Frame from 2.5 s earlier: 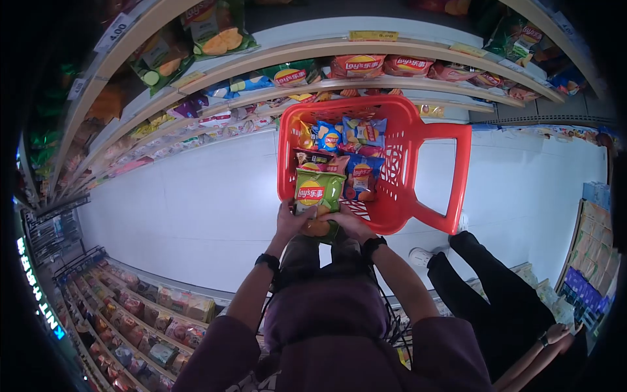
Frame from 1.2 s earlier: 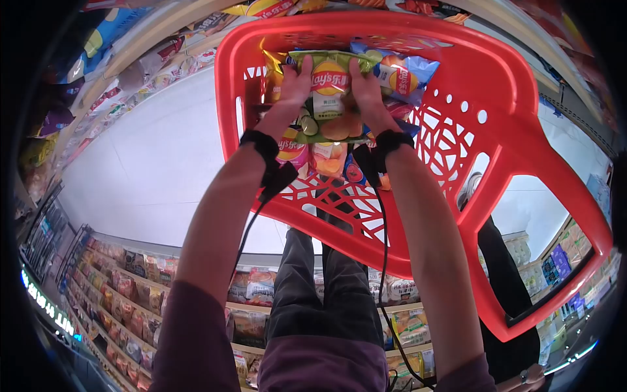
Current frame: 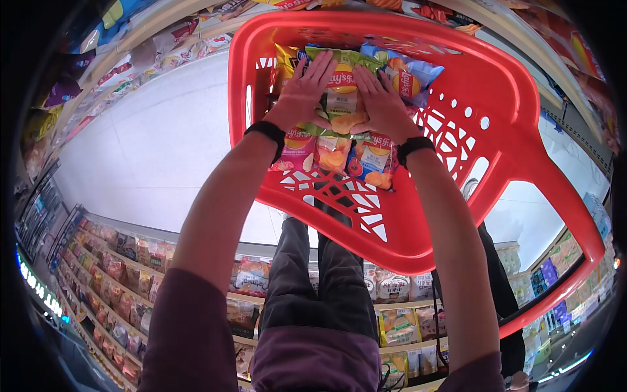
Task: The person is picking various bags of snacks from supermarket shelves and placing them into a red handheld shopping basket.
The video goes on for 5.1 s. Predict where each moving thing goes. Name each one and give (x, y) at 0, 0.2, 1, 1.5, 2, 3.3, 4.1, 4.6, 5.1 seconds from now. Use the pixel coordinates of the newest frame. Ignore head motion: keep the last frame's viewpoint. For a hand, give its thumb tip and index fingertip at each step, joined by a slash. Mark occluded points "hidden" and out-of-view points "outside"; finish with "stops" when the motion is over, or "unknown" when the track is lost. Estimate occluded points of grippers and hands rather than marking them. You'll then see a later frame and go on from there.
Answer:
red shopping basket: (392, 142) (392, 142) (392, 142) (379, 138) (331, 133) (234, 138) (208, 144) (208, 144) (244, 132)
green Lay's chip bag: (340, 90) (340, 88) (341, 63) stops
white and red snack bag: hidden hidden hidden (151, 51) (151, 51) (151, 51) (135, 65) (124, 73) (124, 73)
left hand: (327, 124)/(335, 63) (326, 138)/(333, 82) (230, 272)/(228, 263) (225, 275)/(224, 266) (210, 289)/(213, 283) (116, 235)/(121, 234) (121, 258)/(123, 256) (120, 250)/(122, 247) (123, 200)/(126, 198)
right hand: (355, 130)/(356, 72) (355, 134)/(345, 88) (414, 301)/(428, 280) (528, 295)/(555, 287) (488, 328)/(523, 323) (308, 328)/outside (121, 78)/(130, 73) (150, 109)/(168, 89) (385, 316)/(451, 336)

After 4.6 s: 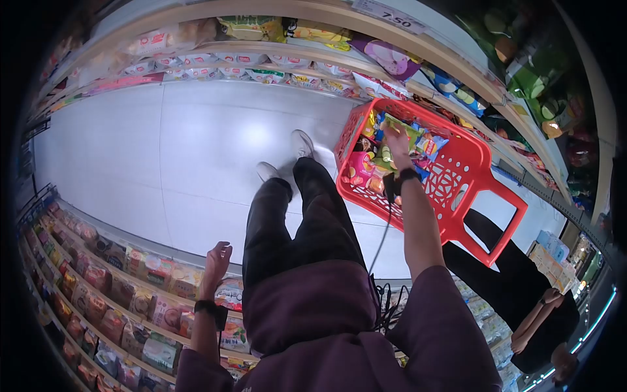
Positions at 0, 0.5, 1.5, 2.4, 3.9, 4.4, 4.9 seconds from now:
red shopping basket: (416, 171) (414, 171) (429, 180) (433, 192) (436, 220) stops
orange Copico beef chip bag: outside outside outside outside outside (549, 59) (296, 151)
white and red snack bag: (377, 88) (377, 88) (379, 86) (411, 95) stops
left hand: (230, 249)/(228, 246) (277, 187)/(273, 187) (381, 89)/(377, 90) (300, 283)/(296, 280) (204, 235)/(206, 234) (190, 177)/(201, 170) (266, 309)/(261, 184)
right hand: (383, 129)/(392, 124) (499, 235)/(515, 234) (504, 232)/(511, 230) (505, 247)/(510, 244) unknown

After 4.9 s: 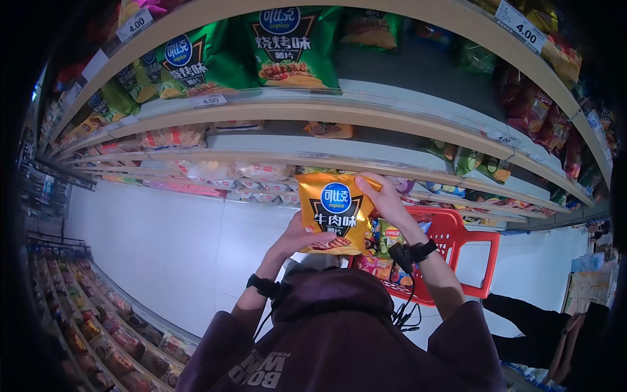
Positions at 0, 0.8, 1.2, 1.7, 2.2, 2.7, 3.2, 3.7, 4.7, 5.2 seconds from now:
orange Copico beef chip bag: (336, 213) (306, 199) (331, 187) (334, 188) (330, 196) (317, 242) (284, 281) (329, 290) (403, 244) (403, 244)
left hand: (333, 235)/(331, 214) (313, 217)/(302, 200) (327, 222)/(333, 205) (329, 214)/(295, 184) (326, 232)/(308, 200) (302, 244)/(304, 236) (276, 279)/(284, 279) (332, 291)/(328, 289) (393, 255)/(388, 251) (397, 255)/(401, 247)
right hand: (357, 181)/(352, 179) (329, 208)/(334, 185) (344, 204)/(335, 191) (358, 198)/(341, 191) (346, 215)/(341, 187) (338, 247)/(330, 233) (297, 284)/(299, 281) (334, 302)/(346, 290) (400, 255)/(407, 235) (400, 255)/(406, 235)

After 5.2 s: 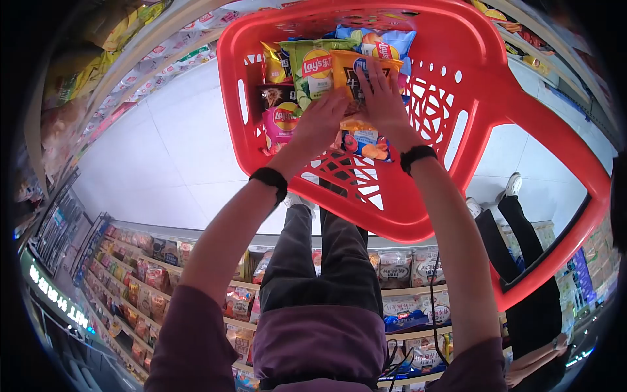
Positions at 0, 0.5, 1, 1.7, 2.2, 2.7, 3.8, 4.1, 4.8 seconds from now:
red shopping basket: (372, 118) (372, 118) (372, 118) (372, 118) (372, 118) (372, 118) (372, 118) (372, 118) (290, 223)
orange Copico beef chip bag: (362, 86) (366, 84) (364, 91) (355, 102) (363, 101) (361, 95) (384, 75) (373, 48) (373, 48)
light blue Lay's chip bag: (378, 45) (378, 45) (378, 45) (378, 45) (371, 44) (317, 144) (329, 133) (321, 104) (321, 104)
left hand: (338, 120)/(347, 99) (333, 137)/(336, 125) (294, 172)/(295, 146) (375, 119)/(389, 84) (375, 123)/(373, 85) (265, 104)/(267, 105) (310, 137)/(319, 113) (273, 190)/(276, 174) (213, 251)/(213, 243)
right hand: (356, 111)/(360, 67) (359, 118)/(368, 82) (384, 126)/(395, 131) (389, 110)/(401, 101) (391, 44)/(399, 44) (309, 132)/(299, 121) (363, 94)/(348, 74) (367, 112)/(365, 85) unknown

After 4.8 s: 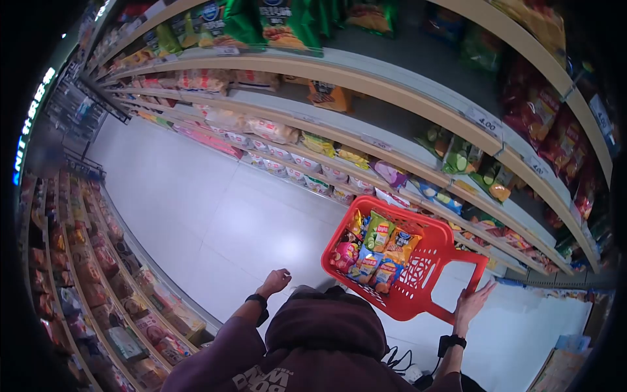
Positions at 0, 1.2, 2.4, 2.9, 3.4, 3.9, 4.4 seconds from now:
red shopping basket: (390, 258) (338, 239) (235, 163) stops
clear bag of shrimp sticks with blue stripes: (255, 79) (255, 79) (255, 79) (255, 81) (246, 84) (246, 83) (246, 92)
left hand: (291, 277)/(289, 275) (211, 270)/(211, 271) (199, 224)/(199, 227) (200, 233)/(201, 236) (202, 215)/(202, 219) (202, 223)/(203, 225) (208, 182)/(211, 185)
right hand: (468, 290)/(492, 280) (418, 286)/(430, 284) (255, 99)/(264, 92) (279, 71)/(287, 72) (262, 69)/(271, 70) (250, 77)/(265, 74) (262, 81)/(269, 83)

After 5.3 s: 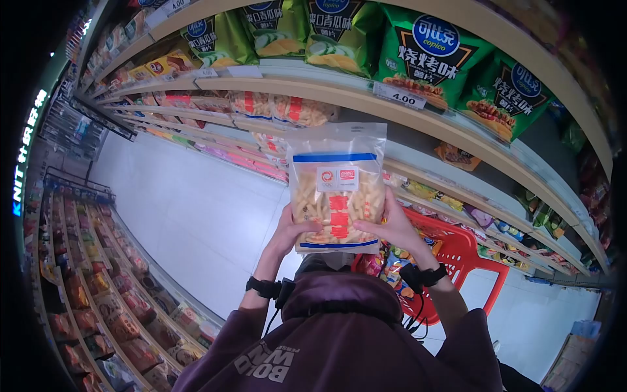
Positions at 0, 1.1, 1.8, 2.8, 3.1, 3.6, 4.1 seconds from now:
clear bag of shrimp sticks with blue stripes: (337, 191) (347, 199) (335, 189) (359, 215) (353, 259) (347, 294) (368, 289)
left hand: (320, 227)/(318, 203) (330, 215)/(311, 191) (325, 219)/(316, 200) (363, 250)/(346, 219) (352, 264)/(350, 259) (279, 321)/(277, 322) (306, 300)/(303, 300)
right hand: (358, 224)/(372, 183) (359, 227)/(355, 205) (355, 216)/(366, 189) (347, 232)/(353, 212) (357, 253)/(355, 248) (354, 292)/(354, 289) (373, 293)/(377, 287)

